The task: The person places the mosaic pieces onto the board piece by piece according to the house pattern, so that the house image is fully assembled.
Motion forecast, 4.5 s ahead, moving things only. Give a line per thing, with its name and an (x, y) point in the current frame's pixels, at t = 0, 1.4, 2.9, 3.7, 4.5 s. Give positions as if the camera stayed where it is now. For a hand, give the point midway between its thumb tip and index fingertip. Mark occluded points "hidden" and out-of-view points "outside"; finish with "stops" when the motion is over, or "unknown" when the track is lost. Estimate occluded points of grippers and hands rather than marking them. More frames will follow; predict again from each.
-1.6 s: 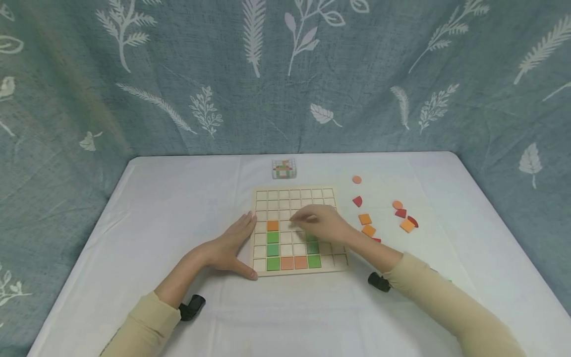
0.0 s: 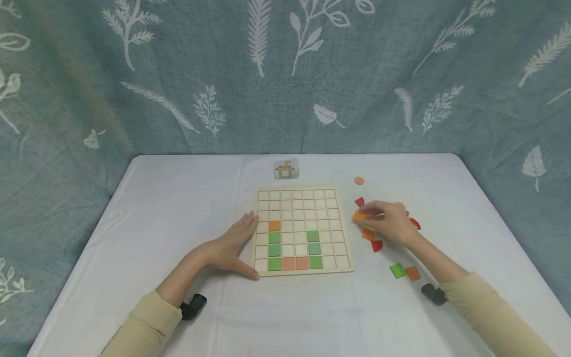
orange square tile: (360, 216) (286, 226) stops
orange square tile: (368, 234) (368, 234) (368, 233) (338, 226) (298, 225)
right hand: (345, 216) (277, 225) (354, 230) (325, 225) (288, 225)

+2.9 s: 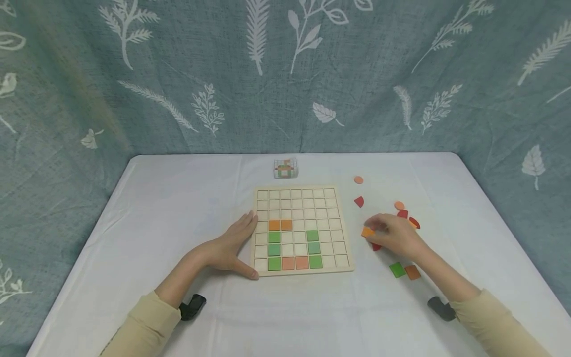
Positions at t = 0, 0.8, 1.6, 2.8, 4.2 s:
orange square tile: (368, 232) (338, 225) (297, 224) stops
right hand: (353, 229) (324, 224) (288, 224) (366, 223) (394, 223)

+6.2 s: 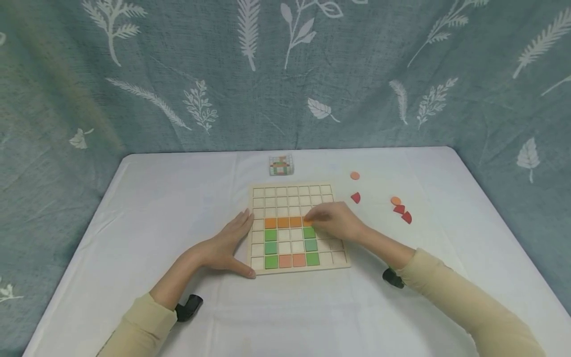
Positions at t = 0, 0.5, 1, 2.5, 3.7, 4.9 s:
red quarter-circle tile: (356, 197) (356, 197) (356, 198) (273, 218) (258, 226) (258, 226)
right hand: (297, 220) (323, 202) (344, 198) (261, 217) (256, 215) (392, 212)

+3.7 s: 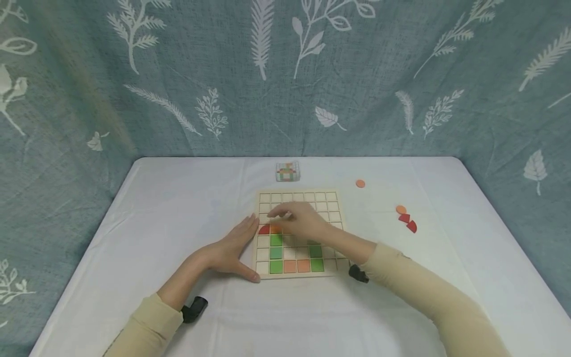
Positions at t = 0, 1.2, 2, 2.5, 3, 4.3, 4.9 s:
red quarter-circle tile: (412, 226) (411, 226) (380, 219) (331, 226) (324, 227) stops
right hand: (263, 218) (397, 219) (365, 220) (316, 227) (310, 227) (374, 234) (360, 244)

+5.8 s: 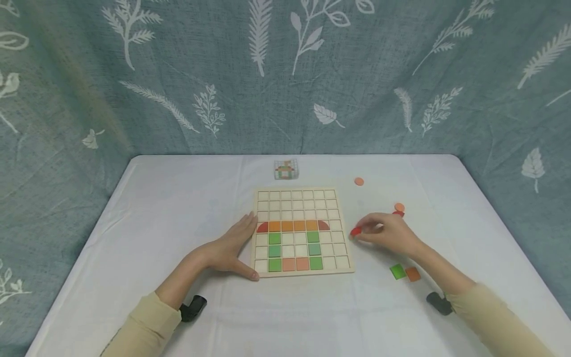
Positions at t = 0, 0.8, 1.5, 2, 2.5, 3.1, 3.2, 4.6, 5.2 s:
red quarter-circle tile: (356, 232) (275, 215) stops
green square tile: (399, 272) (399, 272) (399, 272) (399, 272) (399, 271) (363, 246) (353, 242) (286, 215) (287, 215)
right hand: (341, 232) (263, 215) (293, 209) (362, 231) (382, 268) (349, 245) (340, 241) (277, 212) (328, 219)

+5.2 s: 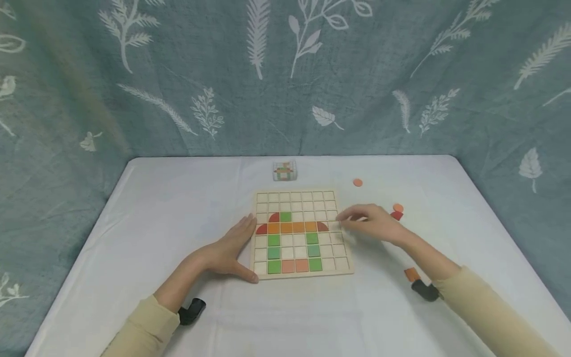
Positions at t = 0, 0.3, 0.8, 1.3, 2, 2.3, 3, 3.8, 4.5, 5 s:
red quarter-circle tile: (397, 215) (397, 215) (397, 215) (397, 215) (397, 215) (397, 215) (397, 215) (397, 215) (336, 212) (311, 214)
green square tile: (447, 291) (447, 291) (437, 278) (404, 251) (314, 220) (297, 215) stops
right hand: (327, 221) (391, 257) (419, 275) (389, 249) (303, 220) (288, 216) (331, 208) (384, 214) (324, 211) (297, 215)

